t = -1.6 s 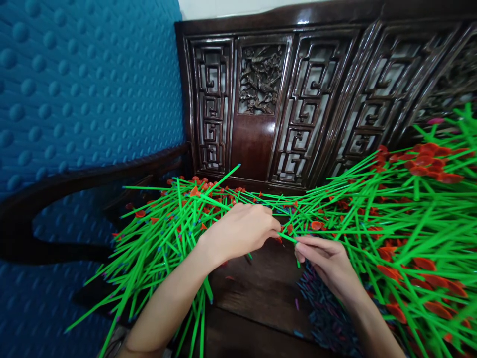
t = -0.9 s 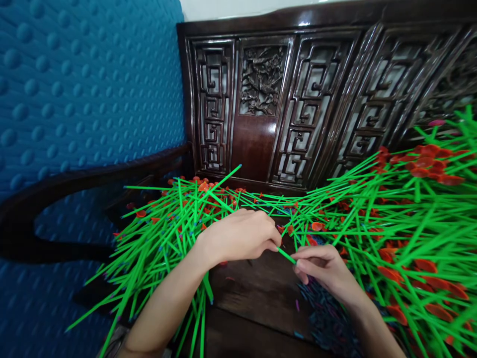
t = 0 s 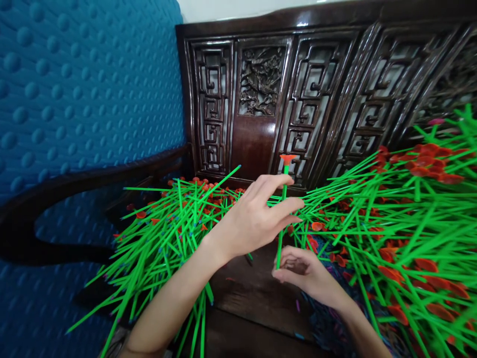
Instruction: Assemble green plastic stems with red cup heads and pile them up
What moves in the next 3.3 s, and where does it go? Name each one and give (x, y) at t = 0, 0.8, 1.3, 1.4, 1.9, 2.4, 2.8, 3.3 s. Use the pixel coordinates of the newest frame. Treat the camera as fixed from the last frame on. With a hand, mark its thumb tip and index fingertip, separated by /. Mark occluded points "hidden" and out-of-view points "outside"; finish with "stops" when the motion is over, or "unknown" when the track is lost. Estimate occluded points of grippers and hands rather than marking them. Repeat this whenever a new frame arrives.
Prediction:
green stem with red cup head: (282, 213) (277, 234) (280, 239) (280, 239) (282, 241) (281, 241) (281, 234) (281, 239)
left hand: (296, 218)/(296, 210) (293, 220)/(299, 199) (294, 226)/(305, 222) (290, 223)/(304, 221) (290, 225)/(304, 225) (292, 226)/(305, 225) (286, 218)/(301, 220) (293, 225)/(307, 216)
right hand: (270, 275)/(280, 272) (267, 267)/(274, 273) (268, 269)/(276, 275) (267, 269)/(275, 275) (270, 265)/(271, 268) (272, 265)/(270, 264) (266, 263)/(272, 265) (265, 265)/(270, 272)

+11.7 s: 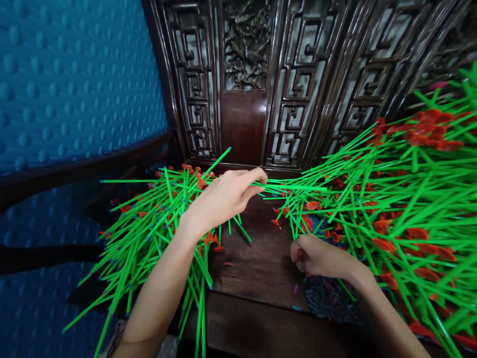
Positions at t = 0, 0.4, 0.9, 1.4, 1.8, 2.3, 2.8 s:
green stem with red cup head: (257, 184) (252, 191) (253, 192) (250, 192) (247, 193) (248, 196) (250, 193)
small blue plastic plug: hidden (297, 211) (305, 204) (299, 210) (296, 209) (291, 211) (281, 234)
left hand: (260, 190)/(267, 186) (259, 194)/(268, 194) (260, 192)/(265, 195) (256, 191)/(262, 193) (253, 194)/(261, 198) (254, 198)/(257, 206) (264, 203)/(261, 205)
right hand: (303, 265)/(296, 264) (300, 214)/(298, 214) (310, 209)/(310, 205) (304, 212)/(302, 207) (297, 214)/(295, 211) (294, 218)/(291, 212) (278, 241)/(274, 233)

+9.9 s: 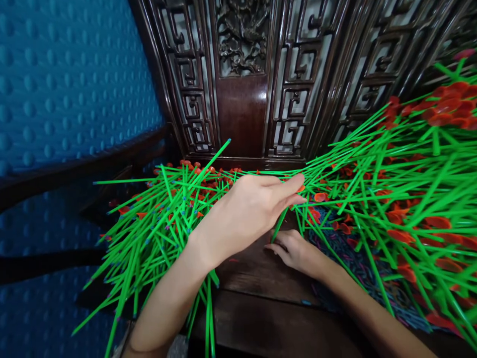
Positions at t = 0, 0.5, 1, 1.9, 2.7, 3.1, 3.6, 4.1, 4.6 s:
green stem with red cup head: (283, 214) (280, 213) (292, 139) hidden hidden hidden hidden hidden hidden
green stem with red cup head: hidden hidden hidden hidden (306, 188) (269, 195) (261, 169) (262, 168) (247, 182)
left hand: (304, 201)/(308, 186) (294, 200)/(304, 180) (271, 168)/(272, 110) (207, 146)/(211, 143) (267, 165)/(246, 189) (291, 199)/(285, 180) (271, 170)/(274, 159) (269, 172)/(268, 176) (252, 186)/(259, 189)
right hand: (267, 245)/(267, 247) (266, 244)/(268, 249) (281, 228)/(285, 205) (283, 212)/(289, 201) (290, 211)/(290, 212) (272, 260)/(263, 254) (293, 317)/(299, 295) (297, 316)/(301, 311) (277, 259)/(276, 262)

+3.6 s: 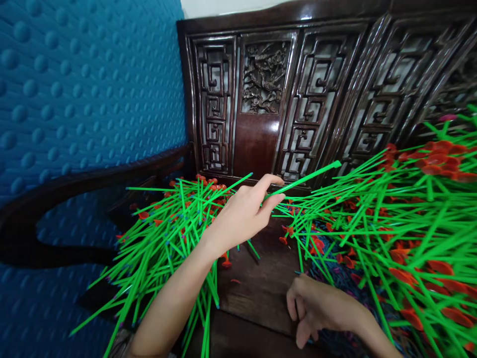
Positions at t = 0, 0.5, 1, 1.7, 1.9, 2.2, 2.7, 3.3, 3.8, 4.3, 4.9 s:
green stem with red cup head: (272, 195) (273, 194) (258, 204) (252, 213) (257, 217) (255, 217) (255, 218) (252, 218) (250, 218) (254, 222) (253, 221)
left hand: (282, 197)/(284, 187) (280, 198)/(278, 202) (263, 208)/(268, 211) (276, 225)/(274, 225) (282, 229)/(278, 233) (278, 231)/(276, 235) (279, 231)/(273, 236) (277, 230)/(273, 236) (275, 231)/(270, 237) (278, 232)/(273, 240) (277, 232)/(277, 239)
right hand: (293, 352)/(300, 327) (298, 350)/(302, 345) (280, 283)/(278, 286) (309, 244)/(304, 240) (307, 247)/(305, 246) (312, 242)/(310, 238) (310, 242)/(312, 237) (306, 243)/(307, 238) (302, 246)/(305, 239) (310, 246)/(310, 240) (303, 248)/(308, 244)

